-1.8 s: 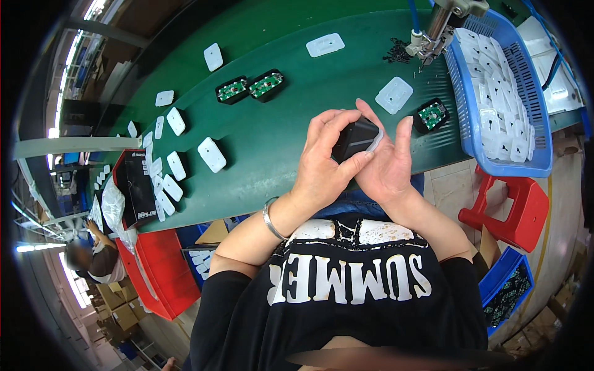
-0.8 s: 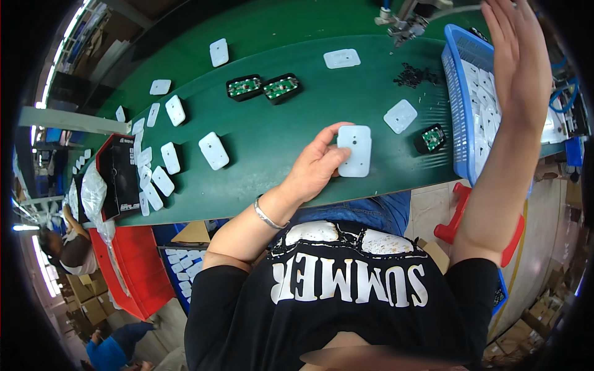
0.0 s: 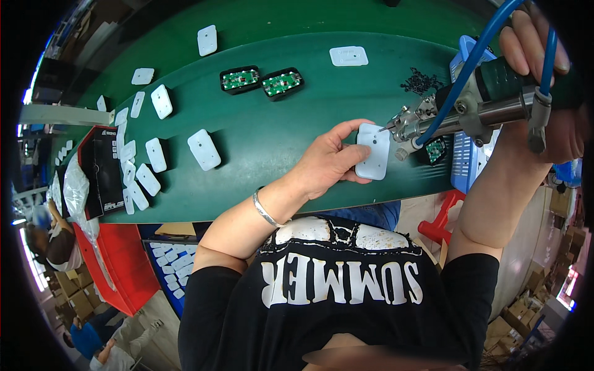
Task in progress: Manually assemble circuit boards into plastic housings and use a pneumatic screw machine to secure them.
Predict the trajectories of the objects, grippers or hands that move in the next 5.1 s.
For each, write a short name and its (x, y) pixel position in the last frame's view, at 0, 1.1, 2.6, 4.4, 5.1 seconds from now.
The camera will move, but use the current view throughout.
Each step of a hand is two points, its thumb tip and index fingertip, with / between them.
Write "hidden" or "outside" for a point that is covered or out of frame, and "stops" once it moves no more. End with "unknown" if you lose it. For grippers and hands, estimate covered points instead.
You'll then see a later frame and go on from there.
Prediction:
black housing with circuit board: (370, 153) (351, 145) (375, 143) hidden (267, 24)
white plastic cover: (372, 151) (353, 143) (378, 140) hidden (266, 22)
green pneumatic screwdriver with blue hoses: (483, 97) (486, 117) (485, 124) outside outside
left hand: (373, 149)/(376, 127) (360, 133)/(362, 118) (377, 132)/(378, 120) outside (309, 7)/outside

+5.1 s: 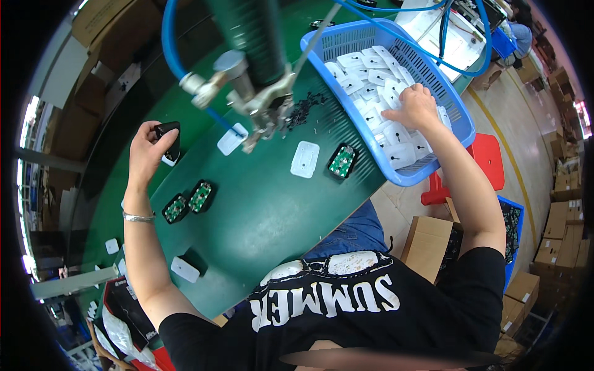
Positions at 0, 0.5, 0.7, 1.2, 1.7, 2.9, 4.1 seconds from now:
black housing with circuit board: (168, 138) (190, 212) (235, 235) (301, 253) (266, 253) (298, 215) (273, 219)
white plastic cover: hidden hidden (403, 101) (333, 222) (322, 225) (311, 217) (274, 216)
left hand: (179, 134)/(168, 129) (195, 212)/(191, 195) (241, 238)/(242, 208) (314, 248)/(322, 218) (265, 234)/(276, 221) (316, 217)/(295, 199) (276, 217)/(269, 191)
right hand: (392, 115)/(411, 101) (391, 112)/(411, 100) (399, 115)/(418, 97) (337, 239)/(341, 202) (350, 183)/(303, 198) (339, 184)/(292, 184) (417, 94)/(385, 52)

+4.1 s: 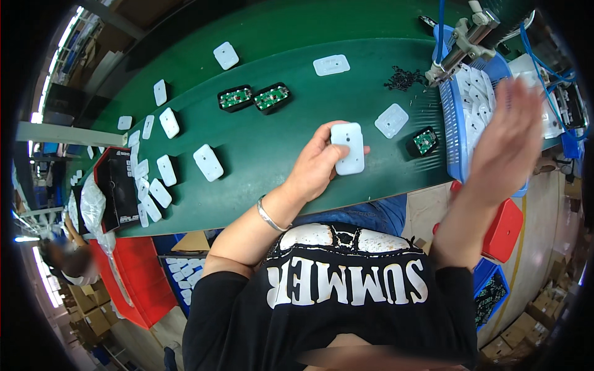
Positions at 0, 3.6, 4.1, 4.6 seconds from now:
green pneumatic screwdriver with blue hoses: (475, 39) hidden (520, 72) (381, 2)
black housing with circuit board: (345, 150) (375, 147) (295, 32) hidden
white plastic cover: (347, 148) (377, 144) (296, 29) hidden
left hand: (352, 149)/(355, 123) (375, 136)/(379, 124) (294, 22)/(286, 17) (385, 26)/(408, 16)

